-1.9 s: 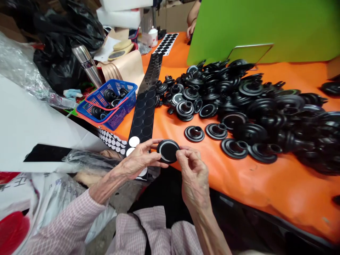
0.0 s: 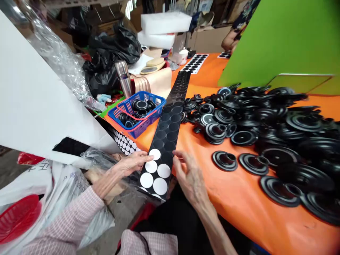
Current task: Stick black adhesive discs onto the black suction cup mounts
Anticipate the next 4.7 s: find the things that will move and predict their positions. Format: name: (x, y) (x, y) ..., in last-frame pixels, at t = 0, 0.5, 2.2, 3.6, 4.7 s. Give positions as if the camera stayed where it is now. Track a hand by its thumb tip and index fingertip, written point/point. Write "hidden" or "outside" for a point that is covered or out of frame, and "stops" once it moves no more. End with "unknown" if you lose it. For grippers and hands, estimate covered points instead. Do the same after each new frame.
black suction cup mount: (224, 160) (224, 160) (224, 160) (199, 165) (191, 172)
black adhesive disc: (167, 158) (174, 158) (194, 161) (216, 187) (191, 172)
left hand: (154, 155)/(152, 155) (166, 164)/(165, 154) (165, 157)/(159, 154) (212, 168)/(211, 165) (196, 181)/(203, 168)
right hand: (174, 153)/(172, 151) (172, 159)/(171, 156) (202, 160)/(196, 162) (250, 196)/(240, 200) (210, 178)/(205, 183)

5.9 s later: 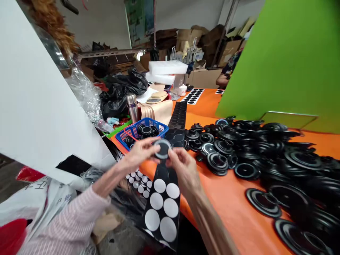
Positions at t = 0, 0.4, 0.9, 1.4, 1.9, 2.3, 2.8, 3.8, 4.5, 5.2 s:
black suction cup mount: (162, 149) (147, 128) (147, 128) (147, 128) (147, 128) (147, 128) (147, 128) (147, 128) (147, 128) hidden
black suction cup mount: (263, 203) (263, 203) (263, 203) (263, 203) (263, 203) (267, 201) (221, 189) (200, 205) (193, 202) (159, 137)
black adhesive disc: (163, 149) (147, 127) (147, 127) (147, 127) (147, 127) (147, 127) (147, 127) (147, 127) (147, 127) hidden
black adhesive disc: hidden (163, 171) (168, 174) (175, 181) (186, 186) (276, 239) (251, 237) (203, 207) (195, 203) (158, 137)
left hand: (163, 144)/(160, 138) (160, 178)/(154, 179) (166, 180)/(166, 179) (171, 175)/(163, 177) (194, 186)/(184, 189) (283, 210)/(286, 200) (234, 179)/(237, 185) (206, 216)/(213, 200) (201, 206)/(205, 197) (155, 135)/(153, 130)
right hand: (170, 147)/(173, 151) (173, 180)/(170, 176) (168, 174)/(166, 173) (182, 193)/(174, 183) (199, 198)/(195, 200) outside outside/(280, 251) (222, 215)/(216, 219) (211, 210)/(209, 214) (163, 134)/(165, 139)

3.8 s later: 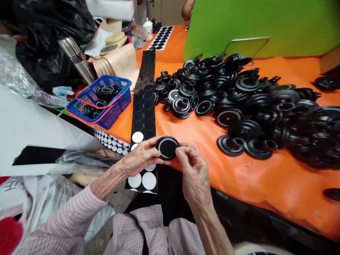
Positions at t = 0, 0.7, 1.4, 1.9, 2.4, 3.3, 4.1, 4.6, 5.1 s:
black suction cup mount: (167, 147) (163, 148) (120, 98) (112, 95) (112, 95) (112, 95) hidden hidden hidden
black suction cup mount: (181, 106) (181, 106) (181, 106) (181, 106) (181, 106) (181, 106) (181, 102) (171, 129) (162, 145)
black adhesive disc: (168, 148) (163, 148) (119, 98) (113, 95) (113, 95) (113, 95) hidden hidden hidden
black adhesive disc: hidden hidden hidden (147, 138) (143, 137) (144, 142) (208, 139) (187, 119) (179, 154)
left hand: (166, 153)/(172, 139) (162, 148)/(167, 140) (99, 90)/(103, 87) (135, 140)/(131, 141) (134, 138)/(137, 132) (145, 137)/(140, 140) (185, 98)/(182, 98) (174, 121)/(175, 119) (163, 140)/(164, 138)
right hand: (178, 148)/(175, 153) (172, 148)/(171, 151) (106, 85)/(117, 94) (147, 145)/(148, 136) (142, 143)/(142, 134) (149, 147)/(143, 143) (222, 144)/(214, 143) (188, 127)/(189, 121) (187, 153)/(193, 142)

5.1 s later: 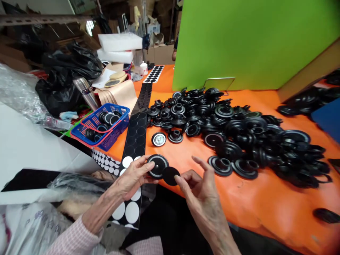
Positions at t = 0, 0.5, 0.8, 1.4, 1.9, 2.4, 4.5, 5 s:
long black adhesive disc backing strip: (137, 136) (137, 136) (137, 136) (137, 136) (137, 136) (137, 136) (125, 129) (137, 134)
black suction cup mount: (157, 166) (158, 169) (159, 170) (160, 172) (159, 172) (157, 172) (114, 120) (114, 120)
black adhesive disc: (171, 176) (171, 174) (169, 171) (161, 172) (160, 172) (158, 172) (114, 120) (114, 120)
left hand: (157, 162)/(158, 160) (160, 172)/(162, 160) (159, 175)/(162, 161) (161, 178)/(163, 163) (160, 178)/(164, 164) (158, 174)/(162, 164) (125, 133)/(125, 130) (134, 136)/(136, 135)
right hand: (177, 175)/(183, 164) (178, 173)/(176, 177) (179, 170)/(176, 173) (171, 171)/(168, 176) (168, 171)/(166, 177) (166, 171)/(166, 176) (143, 123)/(140, 117) (157, 136)/(150, 138)

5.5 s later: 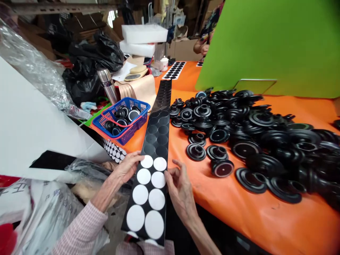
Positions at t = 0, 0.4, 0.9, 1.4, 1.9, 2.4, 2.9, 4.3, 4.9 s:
black suction cup mount: (196, 151) (196, 151) (196, 151) (196, 151) (189, 148) (178, 168) (181, 173) (173, 173) (150, 148)
black adhesive disc: (149, 149) (148, 160) (168, 162) (203, 175) (201, 178) (189, 177) (181, 174) (172, 174) (151, 148)
left hand: (148, 158)/(146, 155) (147, 165)/(149, 164) (141, 160)/(138, 160) unknown
right hand: (167, 172)/(169, 163) (149, 167)/(149, 157) (171, 165)/(163, 164) (214, 179)/(208, 184) (217, 183)/(212, 173) (204, 178)/(200, 184) (197, 176)/(191, 182) (187, 177)/(184, 181) (155, 142)/(157, 151)

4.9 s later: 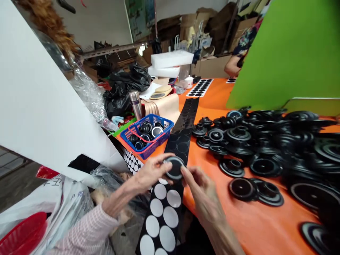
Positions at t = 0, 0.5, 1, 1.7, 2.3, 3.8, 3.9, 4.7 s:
long black adhesive disc backing strip: (177, 149) (177, 161) (180, 161) (177, 156) (186, 162) stops
black suction cup mount: (174, 168) (148, 128) stops
black suction cup mount: (242, 188) (242, 188) (242, 188) (242, 188) (242, 188) (222, 215) (221, 214) (213, 209)
black adhesive disc: (174, 168) (148, 127) stops
black adhesive disc: hidden (180, 184) (185, 184) (210, 186) (261, 225) (233, 222) (231, 221) (220, 213)
right hand: (182, 165)/(183, 175) (184, 197)/(182, 189) (185, 197)/(185, 185) (216, 190)/(208, 194) (277, 234)/(267, 237) (250, 230)/(241, 234) (249, 229)/(241, 233) (235, 222)/(231, 226)

